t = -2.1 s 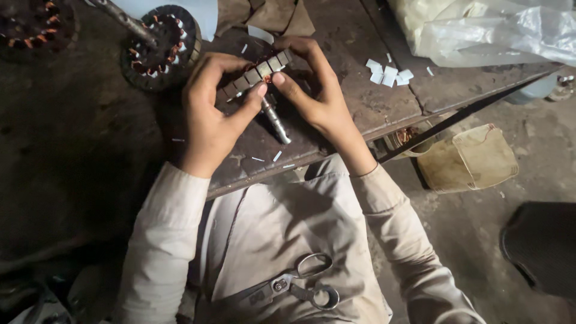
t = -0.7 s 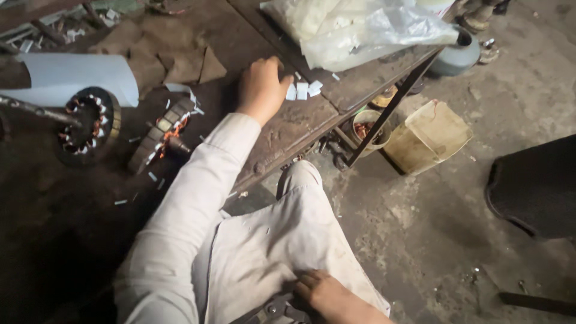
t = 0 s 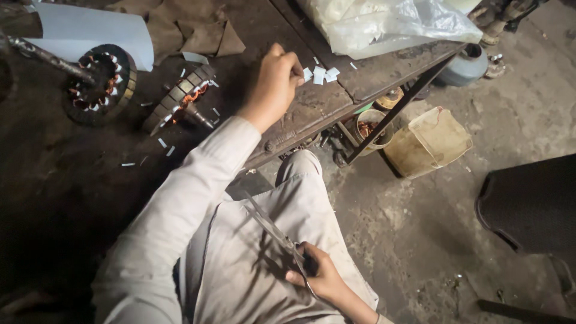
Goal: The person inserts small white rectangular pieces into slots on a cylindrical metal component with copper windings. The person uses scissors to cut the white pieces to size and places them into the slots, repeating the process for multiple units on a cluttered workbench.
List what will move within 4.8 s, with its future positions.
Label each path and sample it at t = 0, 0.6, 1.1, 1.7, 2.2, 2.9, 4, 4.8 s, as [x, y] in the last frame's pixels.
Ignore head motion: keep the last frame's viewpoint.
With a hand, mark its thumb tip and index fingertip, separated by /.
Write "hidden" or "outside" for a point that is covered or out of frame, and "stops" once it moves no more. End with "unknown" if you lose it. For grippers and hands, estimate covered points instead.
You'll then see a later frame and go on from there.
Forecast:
dark copper-wound stator with shaft: [180, 99] [180, 99] [180, 99] [180, 99] [180, 99] [180, 99] [187, 115] [191, 114]
large metal scissors: [288, 245] [209, 266] [204, 252] [212, 248] [216, 246] [250, 291] stops
small white insulation piece: [298, 76] [147, 235] [161, 227] [163, 226] [161, 229] [197, 212] [170, 116] hidden
left hand: [301, 78]/[299, 73] [150, 239]/[143, 229] [158, 238]/[149, 228] [160, 236]/[153, 227] [160, 239]/[154, 228] [189, 217]/[192, 202] [165, 126]/[142, 104] [161, 130]/[137, 105]
right hand: [286, 277]/[296, 263] [215, 290]/[223, 267] [212, 278]/[229, 262] [223, 273]/[225, 261] [221, 266]/[228, 261] [252, 249]/[240, 228] [185, 122]/[173, 111] [180, 132]/[165, 118]

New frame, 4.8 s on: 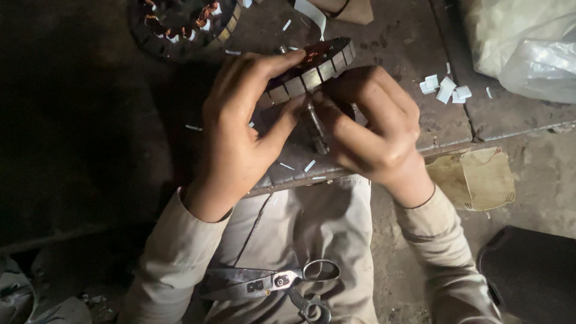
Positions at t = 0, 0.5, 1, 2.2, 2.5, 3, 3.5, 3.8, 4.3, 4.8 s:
dark copper-wound stator with shaft: [304, 74] [305, 73] [305, 80] [314, 106] [319, 109] [315, 102] [300, 69] [302, 63] [298, 54] [270, 67]
left hand: [296, 102]/[294, 64] [289, 114]/[294, 63] [304, 111]/[294, 66] [323, 156]/[323, 127] [319, 163]/[329, 129] [323, 149]/[335, 126] [299, 101]/[308, 56] [306, 103]/[313, 63] [312, 102]/[304, 69] [273, 84]/[257, 48]
right hand: [319, 115]/[320, 96] [304, 116]/[304, 100] [306, 115]/[324, 42] [321, 153]/[361, 110] [325, 165]/[368, 120] [329, 154]/[367, 106] [320, 101]/[342, 41] [326, 96]/[346, 48] [387, 80]/[415, 21] [382, 80]/[377, 53]

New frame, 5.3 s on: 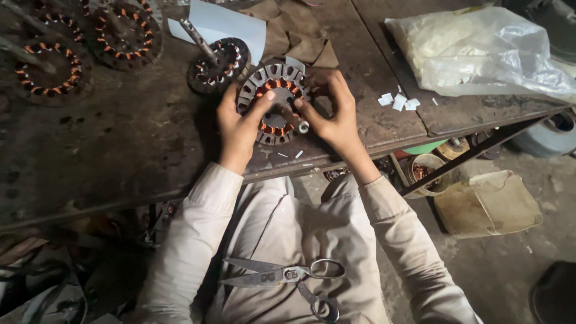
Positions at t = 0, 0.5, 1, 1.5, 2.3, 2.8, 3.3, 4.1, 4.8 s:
left hand: [270, 95]/[260, 80] [280, 105]/[266, 86] [284, 118]/[277, 97] [285, 127]/[283, 95] [279, 129]/[282, 87] [281, 130]/[282, 90] [277, 123]/[273, 98] [278, 126]/[282, 88] [287, 116]/[281, 91]
right hand: [299, 101]/[308, 81] [302, 104]/[317, 93] [303, 107]/[309, 95] [303, 109]/[312, 99] [307, 116]/[314, 97] [306, 118]/[314, 100] [308, 114]/[312, 91] [319, 120]/[307, 100] [330, 122]/[321, 98]

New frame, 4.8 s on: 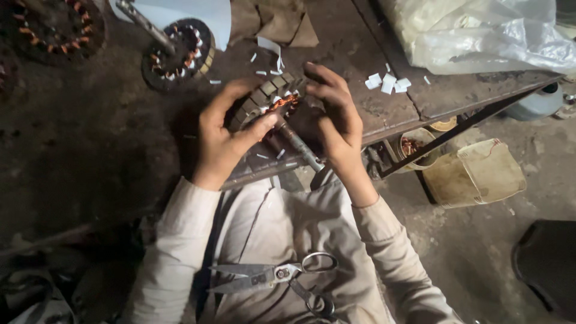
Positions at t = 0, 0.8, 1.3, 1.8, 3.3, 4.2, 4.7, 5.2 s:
dark copper-wound stator with shaft: [268, 103] [273, 98] [268, 98] [279, 97] [272, 102] [278, 103] [263, 92] [257, 88]
left hand: [271, 119]/[261, 90] [279, 114]/[260, 83] [278, 117]/[259, 92] [280, 120]/[256, 82] [269, 120]/[254, 85] [281, 124]/[270, 85] [260, 107]/[243, 75] [255, 106]/[220, 70]
right hand: [319, 121]/[308, 95] [317, 113]/[300, 89] [295, 110]/[285, 90] [323, 110]/[293, 89] [313, 120]/[294, 99] [322, 121]/[301, 105] [322, 141]/[316, 101] [296, 129]/[296, 110]

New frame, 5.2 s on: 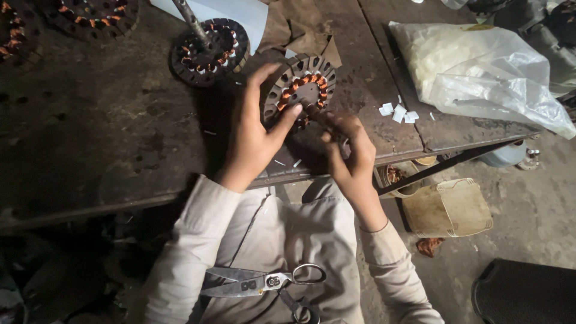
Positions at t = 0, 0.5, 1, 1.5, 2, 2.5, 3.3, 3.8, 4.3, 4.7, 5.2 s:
dark copper-wound stator with shaft: [301, 90] [303, 89] [306, 45] [288, 29] [294, 36] stops
brass-toned copper-wound stator with shaft: [95, 11] [95, 11] [95, 11] [95, 11] [95, 11] [106, 12] [263, 144] [286, 127] [292, 124] [299, 120] [293, 115]
left hand: [297, 107]/[275, 67] [291, 104]/[284, 76] [292, 99]/[273, 65] [285, 95]/[268, 68] [271, 99]/[262, 86] outside [215, 106]/[234, 110] [262, 102]/[278, 105] [249, 74]/[240, 107] [306, 130]/[301, 91] [306, 128]/[302, 96]
right hand: [327, 135]/[333, 117] [318, 127]/[322, 112] [315, 10]/[330, 8] [300, 2]/outside [312, 96]/[322, 81] [302, 100]/[313, 96] [322, 96]/[327, 98] [343, 71]/[343, 87] [315, 109]/[323, 89] [314, 109]/[322, 94] [423, 124]/[433, 118]

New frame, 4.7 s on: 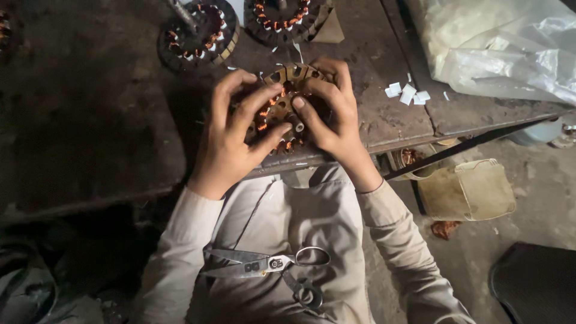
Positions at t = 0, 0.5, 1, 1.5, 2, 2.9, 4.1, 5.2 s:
large metal scissors: [275, 264] [275, 264] [275, 264] [275, 264] [275, 264] [254, 251] [255, 249] [264, 316]
small white insulation piece: hidden hidden [421, 97] [334, 222] [321, 247] [196, 223] [218, 220] [270, 200]
left hand: [286, 126]/[275, 85] [287, 123]/[278, 90] [282, 115]/[264, 88] [327, 226]/[327, 211] [316, 246]/[318, 243] [189, 230]/[183, 218] [207, 229]/[202, 217] [258, 204]/[258, 197]
right hand: [297, 101]/[304, 84] [425, 112]/[437, 104] [412, 101]/[416, 90] [332, 234]/[333, 224] [317, 262]/[326, 243] [246, 304]/[256, 252] [245, 302]/[256, 245] [279, 206]/[281, 188]

